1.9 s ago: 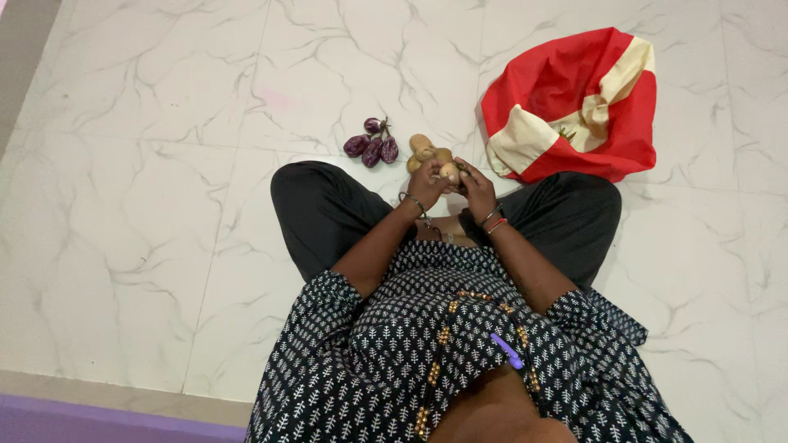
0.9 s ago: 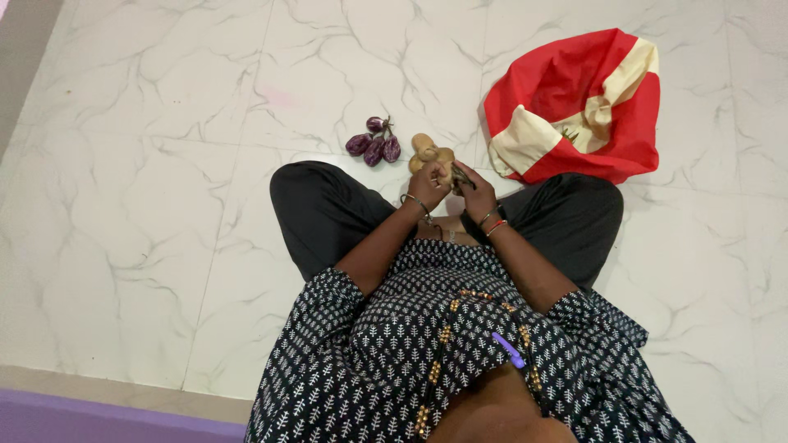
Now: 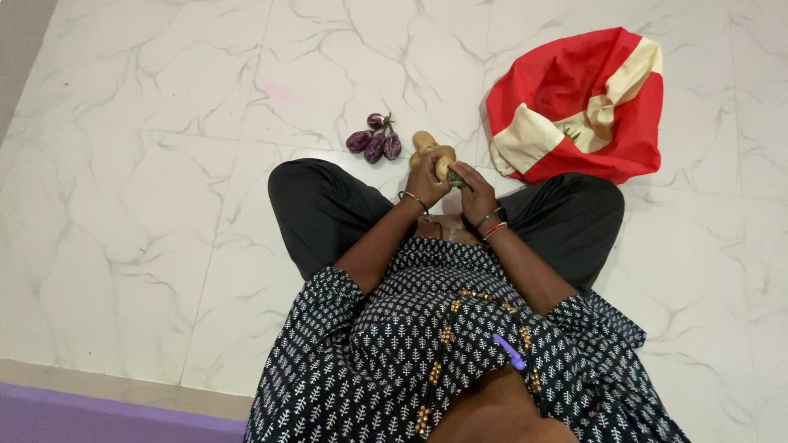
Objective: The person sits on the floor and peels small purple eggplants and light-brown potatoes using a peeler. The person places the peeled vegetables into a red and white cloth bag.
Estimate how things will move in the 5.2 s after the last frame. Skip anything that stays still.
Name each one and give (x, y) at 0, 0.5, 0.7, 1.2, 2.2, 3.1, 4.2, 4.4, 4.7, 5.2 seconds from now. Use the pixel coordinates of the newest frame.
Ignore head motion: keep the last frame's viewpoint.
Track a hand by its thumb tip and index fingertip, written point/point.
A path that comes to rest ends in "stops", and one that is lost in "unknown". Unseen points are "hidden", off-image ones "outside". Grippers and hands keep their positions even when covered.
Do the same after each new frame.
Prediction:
small light-brown potato: (445, 167) (450, 174) (445, 161) (455, 179) (457, 175) (455, 180) (460, 180) (456, 183) (458, 187) (463, 193)
small dark green scrubber: (456, 177) (457, 177) (450, 178) (461, 172) (466, 181) (466, 186) (469, 189) hidden hidden hidden
left hand: (453, 179)/(442, 154) (457, 185)/(450, 159) (452, 180)/(439, 152) (462, 190)/(454, 148) (456, 192)/(449, 148) (457, 187)/(456, 171) (461, 193)/(458, 168) (462, 194)/(456, 169) (461, 199)/(455, 168) (463, 207)/(465, 169)
right hand: (463, 182)/(453, 164) (467, 181)/(456, 165) (460, 185)/(448, 168) (464, 177)/(460, 157) (468, 171)/(461, 159) (469, 179)/(463, 167) (475, 178)/(469, 169) (468, 180)/(464, 170) stops

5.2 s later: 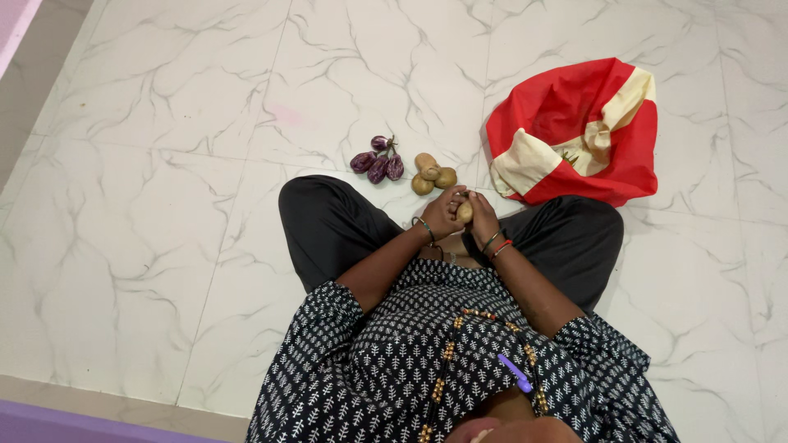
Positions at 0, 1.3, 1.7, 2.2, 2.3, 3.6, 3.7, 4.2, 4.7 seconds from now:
small light-brown potato: (464, 212) (446, 196) (448, 195) (458, 198) (458, 199) (449, 202) (451, 203) (459, 206) (452, 204)
left hand: (464, 225)/(465, 189) (454, 207)/(445, 185) (453, 205)/(442, 186) (458, 209)/(454, 193) stops
right hand: (474, 195)/(462, 194) (454, 207)/(450, 191) (455, 210)/(461, 190) (472, 199)/(471, 186) (474, 199)/(468, 188) (457, 204)/(466, 182) (460, 202)/(466, 183) (471, 194)/(458, 190) (470, 195)/(449, 197)

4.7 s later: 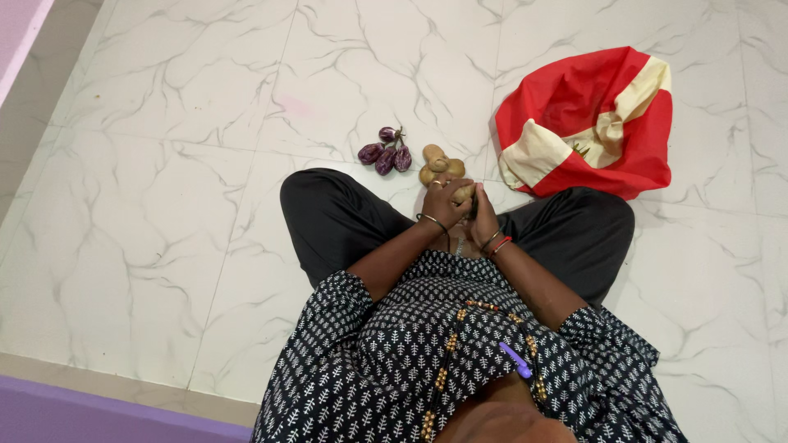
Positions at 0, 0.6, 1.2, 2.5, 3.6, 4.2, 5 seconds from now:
left hand: (469, 201)/(470, 181) (470, 210)/(463, 182) (461, 196)/(458, 177) (466, 199)/(468, 184) (469, 195)/(455, 174) (477, 217)/(471, 193) (467, 198)/(468, 176)
right hand: (481, 183)/(460, 185) (483, 187)/(467, 182) (478, 186)/(464, 181) (499, 186)/(476, 181) (477, 188)/(468, 178) (488, 184)/(472, 182) (475, 189)/(471, 177)

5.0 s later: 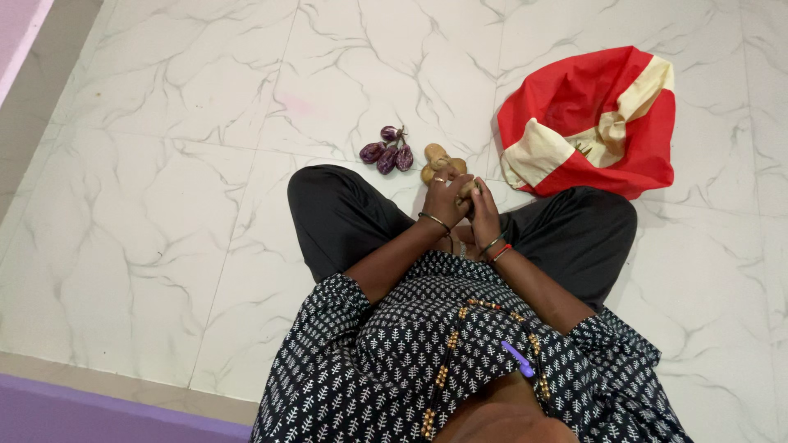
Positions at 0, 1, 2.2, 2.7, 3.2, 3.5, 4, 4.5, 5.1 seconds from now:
small light-brown potato: (468, 190) (469, 195) (469, 187) (464, 187) (461, 188) (466, 190) (469, 191) (470, 190) (452, 189)
small dark green scrubber: hidden (475, 204) (475, 200) (478, 187) (472, 187) (476, 184) (479, 187) (478, 184) (466, 193)
left hand: (469, 198)/(470, 176) (475, 204)/(469, 184) (466, 198)/(479, 185) (458, 186)/(466, 180) (458, 183)/(463, 183) (464, 192)/(462, 184) (469, 205)/(464, 183) (470, 204)/(463, 184) (454, 190)/(454, 190)
right hand: (477, 190)/(473, 178) (487, 186)/(474, 179) (485, 184)/(473, 175) (471, 189)/(476, 171) (467, 191)/(472, 171) (471, 188)/(476, 169) (472, 188)/(479, 169) (473, 187)/(477, 169) (456, 202)/(465, 174)

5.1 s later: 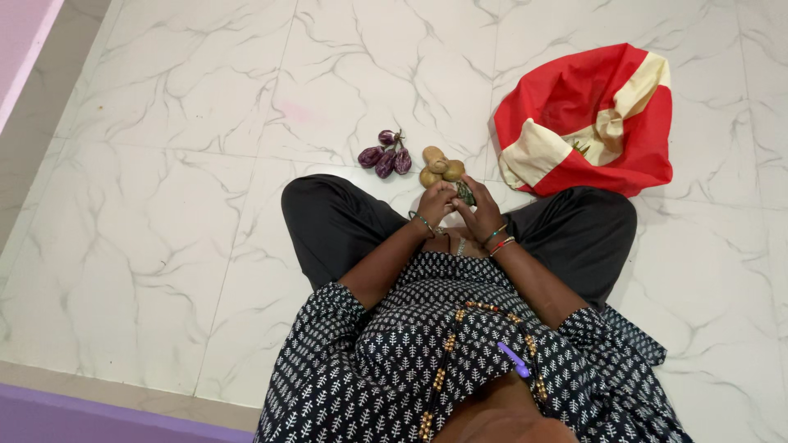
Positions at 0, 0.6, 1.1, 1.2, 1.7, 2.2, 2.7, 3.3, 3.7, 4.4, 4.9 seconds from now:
left hand: (454, 191)/(454, 191) (450, 191)/(455, 187) (454, 188)/(462, 175) (453, 188)/(461, 174) (449, 182)/(454, 177) (457, 193)/(457, 175) (449, 177)/(450, 167) (451, 180)/(457, 173) (457, 196)/(451, 171) (468, 203)/(458, 179) (469, 209)/(463, 181)
right hand: (455, 203)/(464, 175) (450, 206)/(458, 179) (455, 200)/(464, 179) (456, 199)/(465, 180) (459, 198)/(460, 179) (466, 193)/(463, 177) (463, 196)/(458, 182) (464, 198)/(457, 183) (466, 195)/(461, 178) (467, 192)/(464, 178) (472, 192)/(465, 181)

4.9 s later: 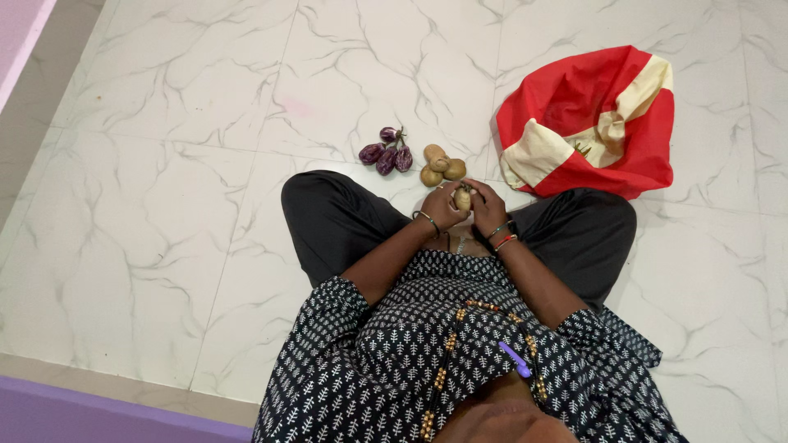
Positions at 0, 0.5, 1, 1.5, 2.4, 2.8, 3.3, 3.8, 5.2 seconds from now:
small light-brown potato: (462, 199) (450, 186) (459, 197) (451, 178) (458, 183) (455, 184) (460, 190) stops
left hand: (469, 208)/(463, 180) (462, 199)/(446, 167) (468, 207)/(459, 181) (456, 193)/(449, 167) (459, 195)/(459, 182) (458, 194)/(457, 185) (462, 199)/(459, 184) (463, 201)/(459, 183) (467, 204)/(464, 182)

